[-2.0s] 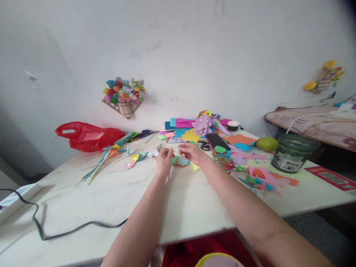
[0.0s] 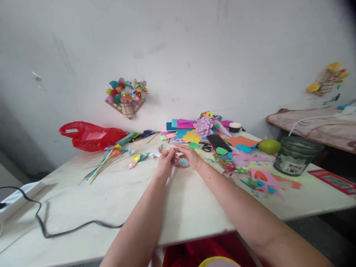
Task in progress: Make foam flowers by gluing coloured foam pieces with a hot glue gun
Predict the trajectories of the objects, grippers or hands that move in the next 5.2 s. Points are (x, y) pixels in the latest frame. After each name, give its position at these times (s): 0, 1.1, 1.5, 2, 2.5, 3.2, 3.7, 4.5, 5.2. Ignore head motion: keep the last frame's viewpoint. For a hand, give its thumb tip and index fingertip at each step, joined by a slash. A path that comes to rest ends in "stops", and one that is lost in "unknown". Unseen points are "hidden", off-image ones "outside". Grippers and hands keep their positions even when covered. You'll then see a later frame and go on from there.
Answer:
left hand: (174, 150)/(176, 153) (173, 149)/(176, 157) (169, 149)/(175, 160) (172, 150)/(172, 160) (177, 155)/(176, 158) (175, 150)/(175, 160) (177, 158)/(176, 154) (181, 161)/(180, 158) (182, 164)/(180, 160)
right hand: (179, 147)/(173, 145) (176, 149)/(175, 152) (175, 150)/(176, 153) (182, 144)/(181, 150) (183, 145)/(182, 146) (185, 143)/(184, 148) (187, 141)/(186, 147) (185, 151)/(184, 153) (187, 153)/(187, 155)

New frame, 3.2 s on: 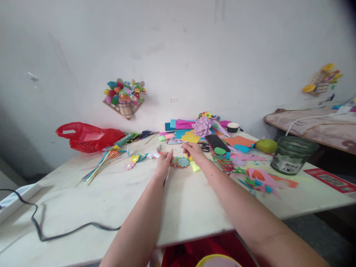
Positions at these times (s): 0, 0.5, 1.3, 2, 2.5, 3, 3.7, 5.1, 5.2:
light blue foam flower: (182, 162) (182, 162) (182, 162) (182, 162) (182, 161) (177, 155) (171, 151) (168, 150) (168, 150)
left hand: (173, 151)/(173, 160) (176, 159)/(175, 154) (180, 162)/(178, 159) (180, 164)/(178, 161) (181, 163)/(178, 159) (174, 153)/(172, 157) (173, 152)/(169, 153) (169, 151)/(167, 153) (169, 151)/(167, 153)
right hand: (183, 143)/(182, 148) (185, 142)/(184, 147) (184, 151)/(183, 154) (185, 153)/(185, 155) (186, 158)/(185, 157) (179, 150)/(180, 149) (183, 145)/(182, 152) (183, 147)/(183, 155) (181, 148)/(183, 156)

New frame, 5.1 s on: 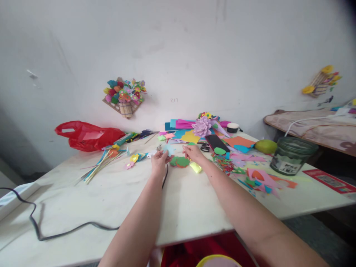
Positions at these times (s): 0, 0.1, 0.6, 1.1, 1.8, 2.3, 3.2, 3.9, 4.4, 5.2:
white hot glue gun: (151, 154) (151, 154) (151, 154) (151, 154) (151, 154) (151, 154) hidden (150, 156) (153, 145) (179, 141)
light blue foam flower: (169, 150) (168, 150) (168, 150) (168, 150) (168, 150) (167, 150) (161, 148) (145, 148) (143, 144) (163, 146)
left hand: (169, 151)/(167, 152) (169, 151)/(167, 152) (169, 150)/(166, 152) (169, 151)/(166, 153) (169, 150)/(165, 152) (167, 150)/(165, 151) (161, 149)/(160, 151) (146, 150)/(145, 150) (144, 147)/(143, 148) (162, 149)/(162, 148)
right hand: (183, 147)/(183, 154) (181, 148)/(183, 155) (182, 151)/(182, 154) (182, 146)/(182, 154) (183, 158)/(180, 157) (182, 158)/(178, 158) (174, 159)/(175, 161) (160, 160)/(160, 155) (165, 151)/(163, 141) (177, 146)/(177, 145)

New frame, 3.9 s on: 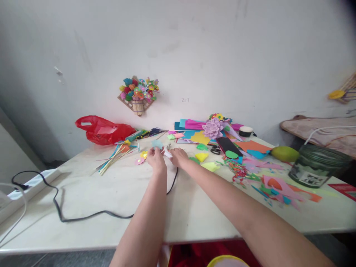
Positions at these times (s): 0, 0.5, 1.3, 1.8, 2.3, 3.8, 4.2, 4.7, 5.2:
white hot glue gun: (166, 153) (170, 143) (197, 141) (199, 142) (196, 142) (191, 144) stops
light blue foam flower: (157, 145) (156, 141) (174, 144) (185, 151) (183, 150) (173, 150) stops
left hand: (158, 147)/(157, 147) (156, 144)/(156, 145) (174, 147)/(173, 146) (181, 155)/(183, 149) (182, 152)/(180, 156) (172, 149)/(171, 152) stops
right hand: (170, 158)/(170, 153) (175, 150)/(173, 140) (188, 145)/(189, 145) (189, 146)/(190, 144) (187, 150)/(189, 144) (188, 152)/(188, 155) (187, 153)/(189, 157) stops

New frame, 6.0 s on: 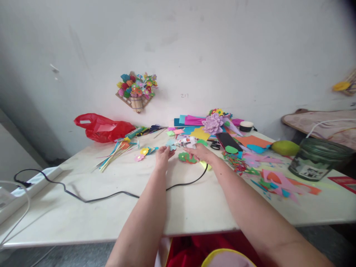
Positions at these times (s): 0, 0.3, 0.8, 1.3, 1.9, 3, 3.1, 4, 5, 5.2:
white hot glue gun: (188, 142) (188, 141) (188, 141) (188, 141) (188, 140) (188, 141) (188, 141) (187, 141) (185, 141) (176, 147)
light blue foam flower: (172, 147) (172, 147) (172, 147) (172, 146) (171, 145) (170, 144) (170, 144) (170, 143) (164, 137) (158, 136)
left hand: (171, 145)/(170, 149) (171, 145)/(170, 149) (171, 145)/(169, 149) (171, 145)/(170, 148) (170, 145)/(169, 148) (171, 145)/(170, 147) (171, 145)/(170, 147) (170, 145)/(169, 147) (163, 141)/(162, 142) (159, 139)/(159, 140)
right hand: (184, 149)/(189, 154) (185, 149)/(188, 154) (185, 148)/(188, 153) (184, 150)/(188, 154) (184, 149)/(190, 154) (184, 148)/(189, 154) (184, 149)/(189, 154) (184, 149)/(191, 156) (186, 150)/(183, 145) (183, 154)/(179, 145)

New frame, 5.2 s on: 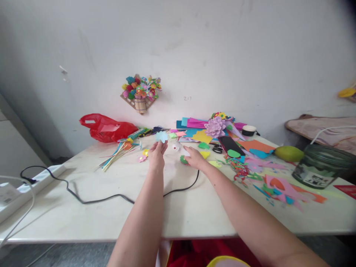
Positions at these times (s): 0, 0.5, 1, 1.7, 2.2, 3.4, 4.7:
white hot glue gun: (178, 149) (169, 158) (175, 163) stops
light blue foam flower: (161, 137) (167, 136) (170, 140) (173, 143) (176, 145) (183, 148) (185, 150)
left hand: (162, 141)/(161, 141) (166, 141)/(166, 142) (170, 144)/(168, 145) (172, 145)/(170, 146) (175, 146)/(174, 148) (181, 150)/(180, 151) (182, 151)/(181, 151)
right hand: (185, 157)/(181, 147) (172, 164)/(169, 159) (188, 153)/(187, 155) (184, 154)/(185, 155) (188, 148)/(187, 149) (185, 147)/(183, 147) (187, 146)/(187, 151)

